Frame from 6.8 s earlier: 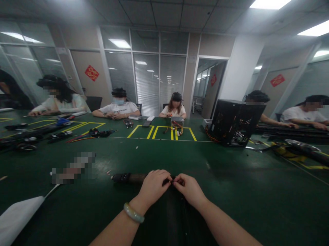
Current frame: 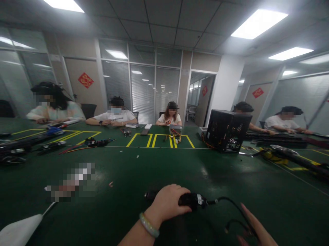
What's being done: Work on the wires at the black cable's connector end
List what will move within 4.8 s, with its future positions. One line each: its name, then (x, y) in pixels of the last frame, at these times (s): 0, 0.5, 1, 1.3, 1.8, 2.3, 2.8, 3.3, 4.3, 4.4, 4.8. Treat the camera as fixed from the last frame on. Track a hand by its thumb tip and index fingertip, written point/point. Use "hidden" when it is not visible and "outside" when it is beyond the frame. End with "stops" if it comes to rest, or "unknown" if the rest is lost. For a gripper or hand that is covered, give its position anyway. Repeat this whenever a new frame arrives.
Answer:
black cylindrical assembly with cable and connector: (182, 200) (159, 180) (158, 182) (153, 184) (152, 187) (151, 191) stops
left hand: (191, 212)/(190, 192) (165, 186)/(166, 175) (170, 184)/(170, 173) (176, 192)/(179, 183) (177, 195)/(179, 191) (179, 195)/(180, 192) (181, 197)/(182, 195) stops

